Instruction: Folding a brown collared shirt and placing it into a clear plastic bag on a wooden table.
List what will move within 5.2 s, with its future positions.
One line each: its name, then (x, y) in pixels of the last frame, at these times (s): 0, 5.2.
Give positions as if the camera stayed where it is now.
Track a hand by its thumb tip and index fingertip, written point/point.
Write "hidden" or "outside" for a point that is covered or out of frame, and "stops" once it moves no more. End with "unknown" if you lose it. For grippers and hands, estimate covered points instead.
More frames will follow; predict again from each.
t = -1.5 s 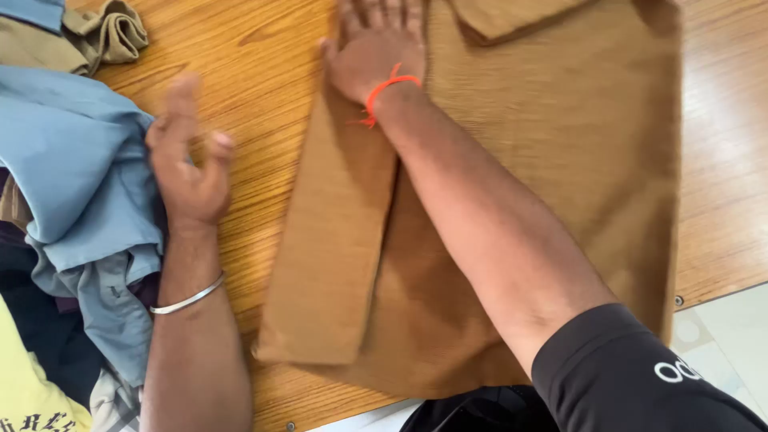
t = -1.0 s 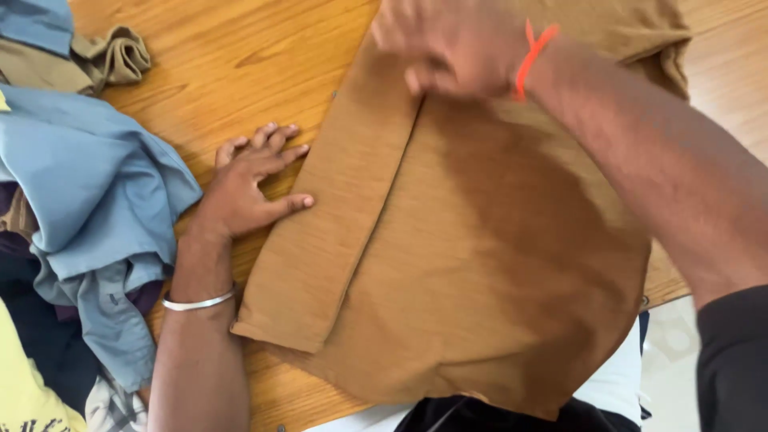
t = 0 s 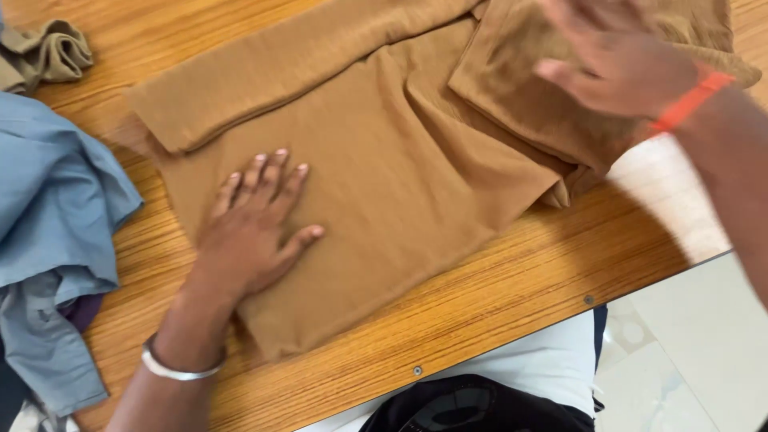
brown collared shirt: (444, 126) (417, 175)
left hand: (316, 227)/(294, 162) (268, 341)/(225, 279)

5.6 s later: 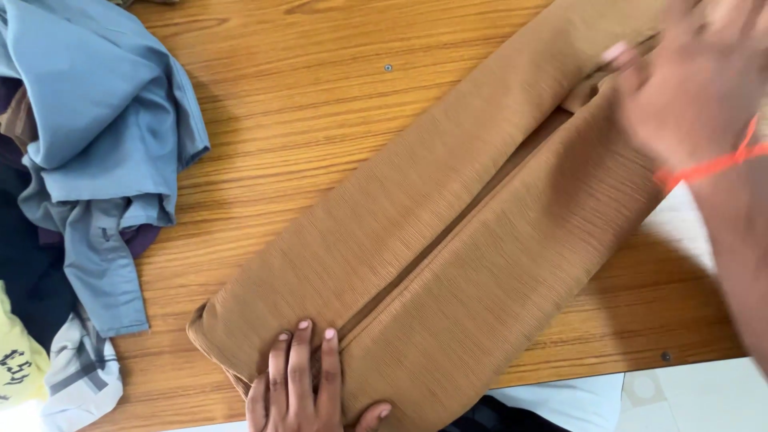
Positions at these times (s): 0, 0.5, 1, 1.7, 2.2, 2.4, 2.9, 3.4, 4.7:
brown collared shirt: (498, 186) (488, 169) (475, 156) (564, 189) (534, 159) (536, 164) (545, 186) (525, 198) (524, 199)
left hand: (389, 395)/(323, 328) (362, 376)/(368, 352) (420, 409)/(439, 392) (526, 97)/(522, 55) outside/(481, 12) unknown
right hand: (617, 76)/(666, 9) (460, 103)/(460, 33) (525, 243)/(535, 140) (501, 326)/(521, 239) (492, 426)/(505, 357) unknown

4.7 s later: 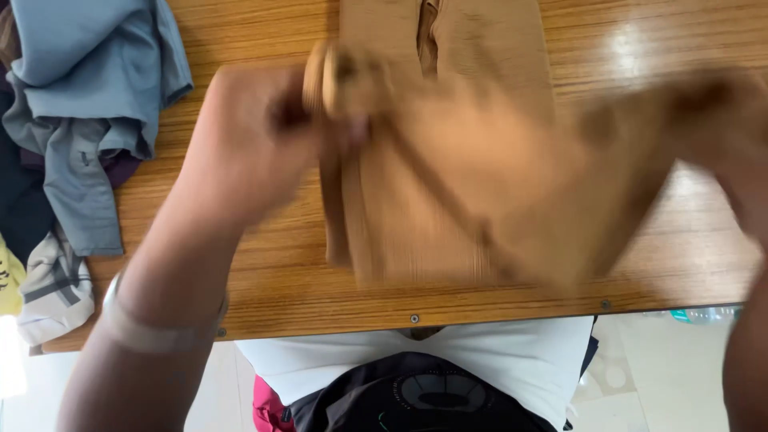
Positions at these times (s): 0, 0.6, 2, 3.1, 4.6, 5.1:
brown collared shirt: (456, 150) (451, 126) (456, 130) (448, 136) (454, 104) (443, 114)
left hand: (351, 155)/(350, 130) (344, 91)/(333, 64) (378, 162)/(386, 133) (395, 54)/(362, 1) (329, 18)/outside (343, 44)/(336, 26)
right hand: (719, 161)/(706, 125) (550, 117)/(549, 93) (509, 75)/(536, 45) (509, 90)/(537, 42) (559, 32)/outside (514, 54)/(523, 18)

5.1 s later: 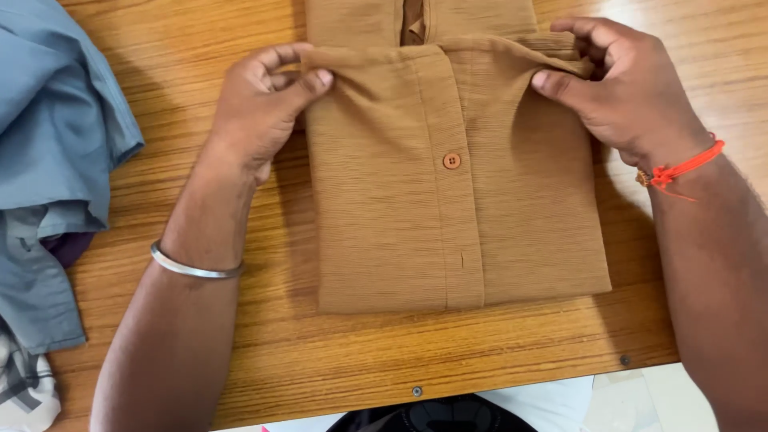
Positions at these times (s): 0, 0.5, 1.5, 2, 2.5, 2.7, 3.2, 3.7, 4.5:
left hand: (328, 72)/(318, 48) (320, 73)/(308, 49) (322, 73)/(312, 51) (330, 80)/(309, 71) (335, 78)/(314, 63) (337, 84)/(316, 69) stops
right hand: (539, 71)/(546, 24) (557, 46)/(555, 48) (589, 29)/(578, 51) (574, 39)/(575, 7) (574, 37)/(570, 15) (571, 38)/(562, 28) (575, 41)/(563, 32) stops

